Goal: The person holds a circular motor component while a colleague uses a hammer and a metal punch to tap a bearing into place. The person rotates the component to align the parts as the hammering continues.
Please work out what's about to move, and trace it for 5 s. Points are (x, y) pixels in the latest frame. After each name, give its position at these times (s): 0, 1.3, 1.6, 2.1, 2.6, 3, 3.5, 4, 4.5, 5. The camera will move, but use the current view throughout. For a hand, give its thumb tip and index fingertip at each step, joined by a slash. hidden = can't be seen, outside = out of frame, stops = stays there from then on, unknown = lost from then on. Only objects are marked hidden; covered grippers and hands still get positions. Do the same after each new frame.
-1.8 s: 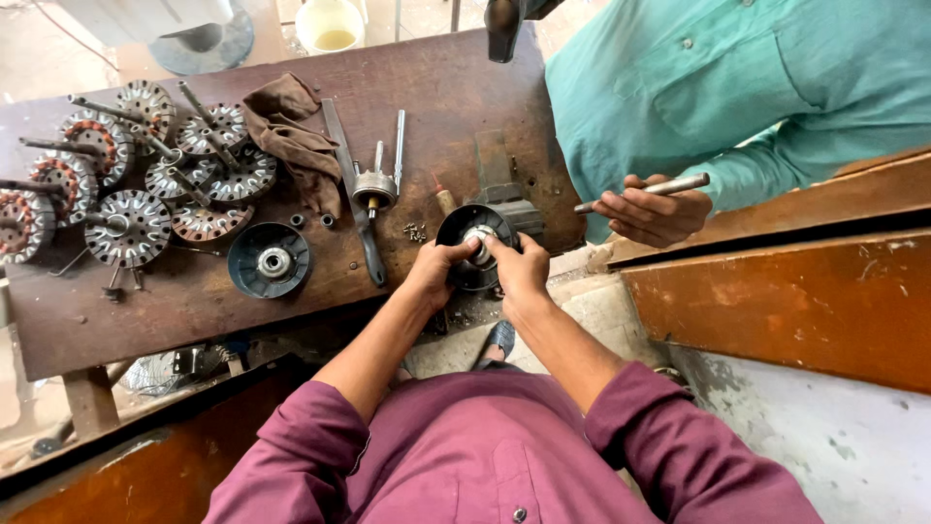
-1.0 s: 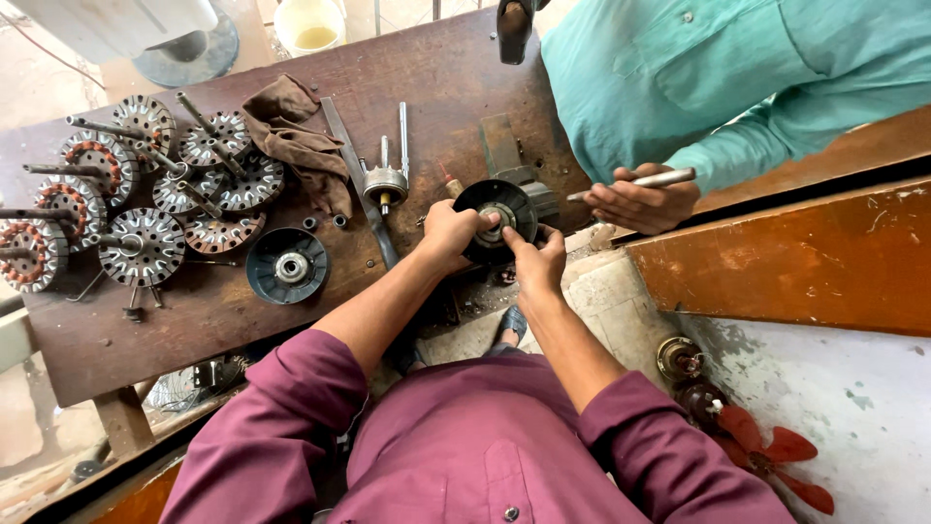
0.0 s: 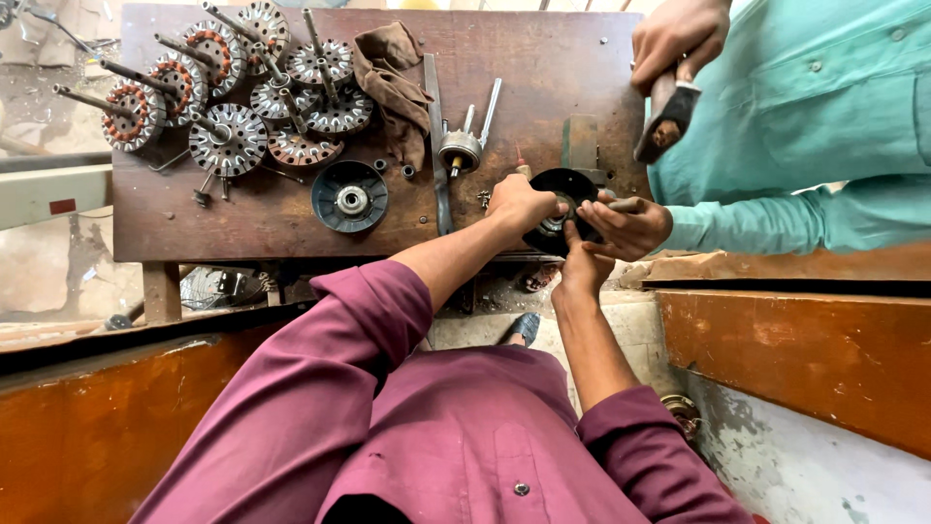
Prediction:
black round motor cover with bearing: (559, 211) (560, 214) (561, 214) (562, 212) (561, 211) (560, 212) (561, 212) (561, 211) (560, 209) (525, 252)
left hand: (561, 207)/(530, 202) (563, 209)/(523, 182) (564, 209)/(528, 190) (566, 209)/(531, 199) (565, 208)/(531, 199) (564, 209)/(532, 202) (564, 207)/(533, 202) (564, 207)/(533, 201) (562, 205)/(532, 203) (513, 252)/(519, 231)
right hand: (566, 222)/(589, 208) (570, 223)/(585, 220) (572, 221)/(591, 220) (571, 221)/(592, 216) (590, 199)/(601, 227) (598, 204)/(596, 256) (598, 198)/(593, 251) (578, 193)/(616, 172) (566, 219)/(587, 209) (542, 251)/(562, 233)

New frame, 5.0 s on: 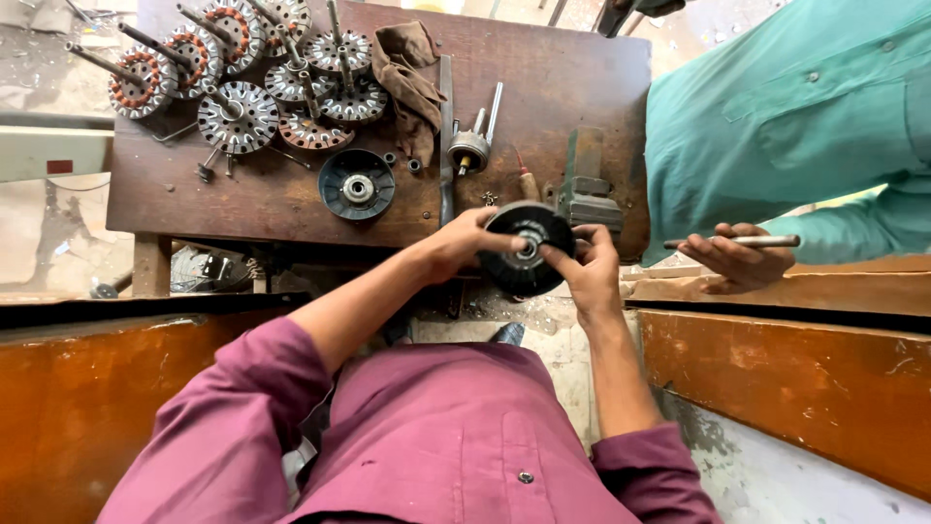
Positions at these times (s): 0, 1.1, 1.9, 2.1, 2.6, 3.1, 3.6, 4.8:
black round motor cover with bearing: (527, 249) (377, 289) (409, 300) (418, 298) (483, 284) (553, 287) (548, 295) (541, 306)
left hand: (516, 247)/(521, 228) (350, 283)/(363, 269) (375, 290)/(391, 275) (373, 285)/(397, 269) (416, 267)/(452, 252) (489, 254)/(534, 244) (486, 263)/(530, 249) (508, 277)/(529, 268)
right hand: (543, 249)/(563, 234) (467, 188)/(477, 184) (467, 188)/(477, 179) (476, 172)/(481, 163) (534, 249)/(526, 235) (563, 302)/(554, 276) (587, 298)/(589, 271) (593, 313)/(603, 296)

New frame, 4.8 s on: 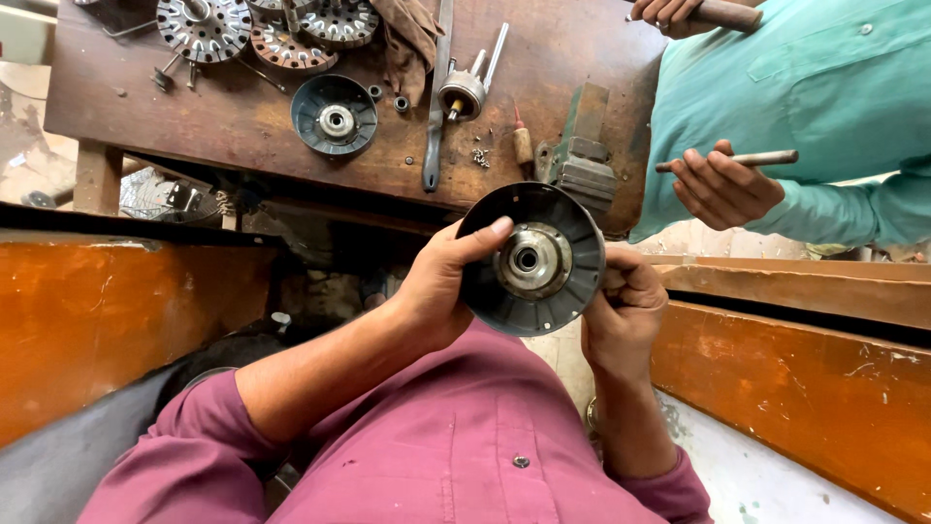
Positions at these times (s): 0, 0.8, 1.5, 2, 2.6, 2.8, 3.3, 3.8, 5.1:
black round motor cover with bearing: (529, 259) (537, 282) (535, 279) (534, 278) (534, 272) (530, 271) (506, 250) (472, 265) (473, 211)
left hand: (500, 222)/(521, 217) (524, 271)/(527, 234) (523, 266)/(534, 231) (522, 265)/(535, 233) (520, 260)/(530, 233) (512, 256)/(519, 228) (468, 240)/(485, 220) (439, 227)/(467, 217) (420, 195)/(446, 190)
right hand: (580, 274)/(594, 256) (580, 264)/(589, 240) (574, 263)/(582, 238) (573, 261)/(583, 238) (581, 259)/(590, 240) (576, 251)/(584, 232) (546, 177)/(542, 163) (512, 173)/(507, 160) (521, 253)/(521, 237)

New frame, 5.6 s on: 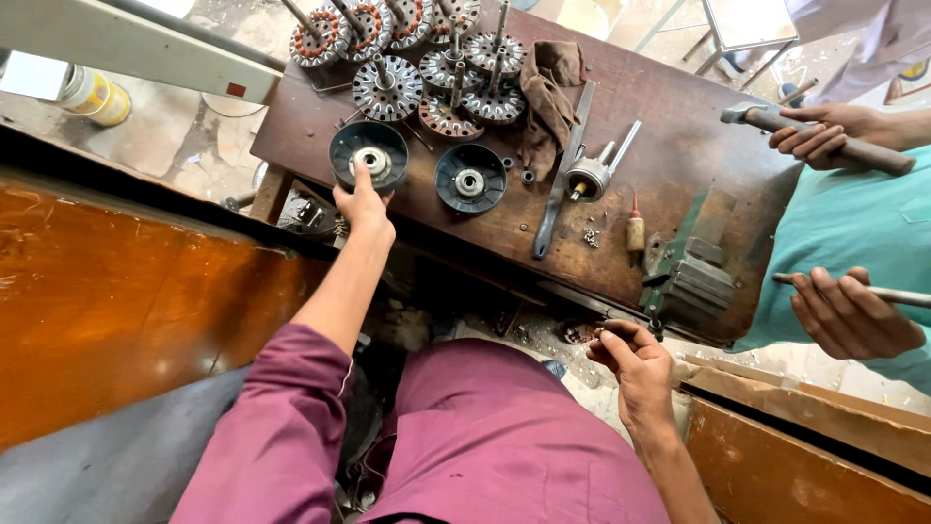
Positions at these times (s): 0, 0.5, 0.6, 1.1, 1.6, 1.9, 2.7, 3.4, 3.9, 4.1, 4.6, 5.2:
black round motor cover with bearing: (470, 179) (472, 179) (476, 186) (583, 279) (620, 319) (617, 324) (513, 348) (491, 292) (577, 279) (632, 292) (669, 305) (661, 303)
left hand: (360, 162)/(354, 171) (452, 194)/(449, 203) (460, 193)/(458, 197) (537, 286)/(546, 268) (568, 316)/(578, 297) (568, 321)/(580, 301) (514, 318)/(529, 321) (472, 279)/(475, 279) (562, 277)/(562, 255) (618, 287)/(623, 263) (658, 300)/(665, 276) (640, 298)/(647, 273)
right hand: (610, 336)/(608, 324) (585, 316)/(583, 307) (582, 310)/(579, 300) (629, 291)/(630, 269) (658, 326)/(662, 296) (655, 330)/(657, 303) (547, 331)/(530, 285) (599, 214)/(611, 210) (614, 298)/(593, 288) (665, 321)/(644, 298) (685, 340)/(669, 317) (713, 350)/(679, 331)

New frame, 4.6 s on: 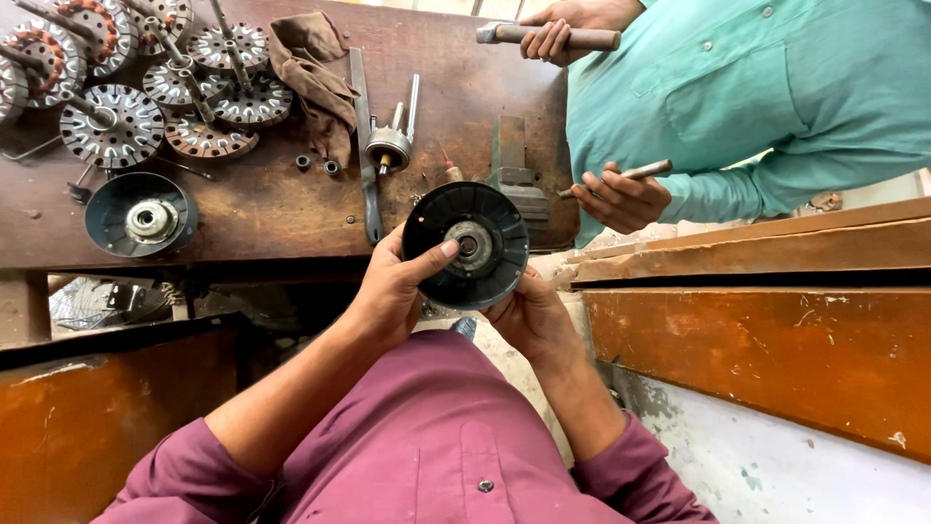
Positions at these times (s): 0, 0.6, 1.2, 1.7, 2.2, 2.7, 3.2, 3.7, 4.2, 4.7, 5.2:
black round motor cover with bearing: (465, 245) (464, 245) (481, 211) (489, 205) (494, 197) (492, 198) (494, 196) (491, 193) stops
left hand: (452, 245)/(455, 219) (451, 247)/(451, 221) (474, 216)/(475, 204) (482, 210)/(482, 198) (486, 203)/(477, 195) (488, 203)/(472, 199) (488, 201)/(472, 199) (484, 197)/(467, 194) stops
right hand: (506, 266)/(487, 251) (527, 265)/(497, 260) (524, 210)/(531, 221) (529, 199)/(531, 210) (549, 187)/(538, 188) (511, 200)/(531, 175) (509, 215)/(533, 185) (526, 184)/(515, 177) (526, 180)/(511, 186) stops

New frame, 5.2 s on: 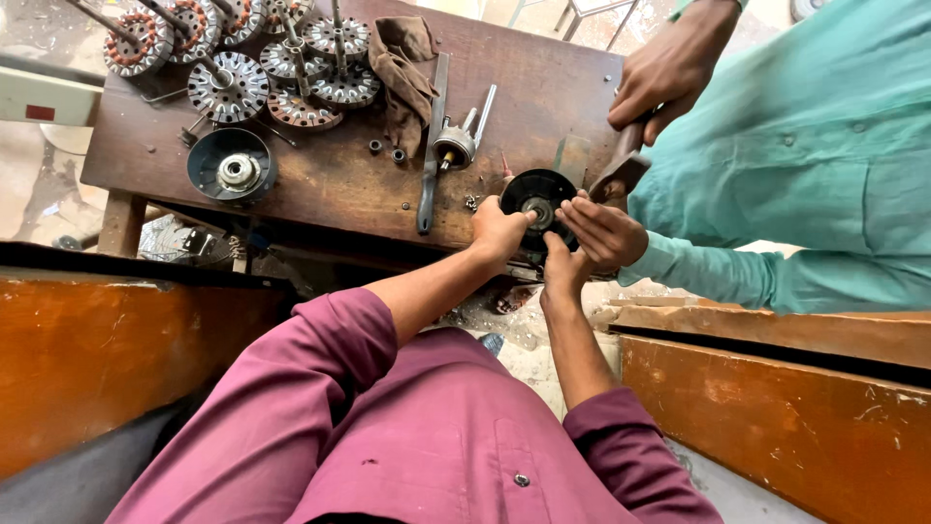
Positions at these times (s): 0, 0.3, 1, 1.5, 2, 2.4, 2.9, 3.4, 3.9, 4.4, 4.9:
black round motor cover with bearing: (540, 210) (539, 214) (542, 212) (540, 212) (539, 212) (540, 210) (540, 213) (540, 213) (541, 211) (539, 211) (516, 270)
left hand: (532, 214)/(515, 207) (532, 215)/(514, 208) (534, 217)/(516, 211) (533, 216)/(515, 209) (533, 216)/(516, 209) (532, 217)/(515, 210) (532, 216)/(517, 209) (532, 216)/(515, 210) (533, 216)/(516, 209) (532, 215)/(515, 206) (488, 271)/(501, 253)
right hand: (579, 210)/(560, 213) (584, 216)/(568, 222) (582, 213)/(567, 215) (582, 211)/(570, 211) (579, 211)/(569, 210) (583, 210)/(569, 212) (578, 211)/(567, 215) (577, 209)/(567, 211) (581, 207)/(571, 209) (547, 234)/(574, 223) (520, 278)/(524, 243)

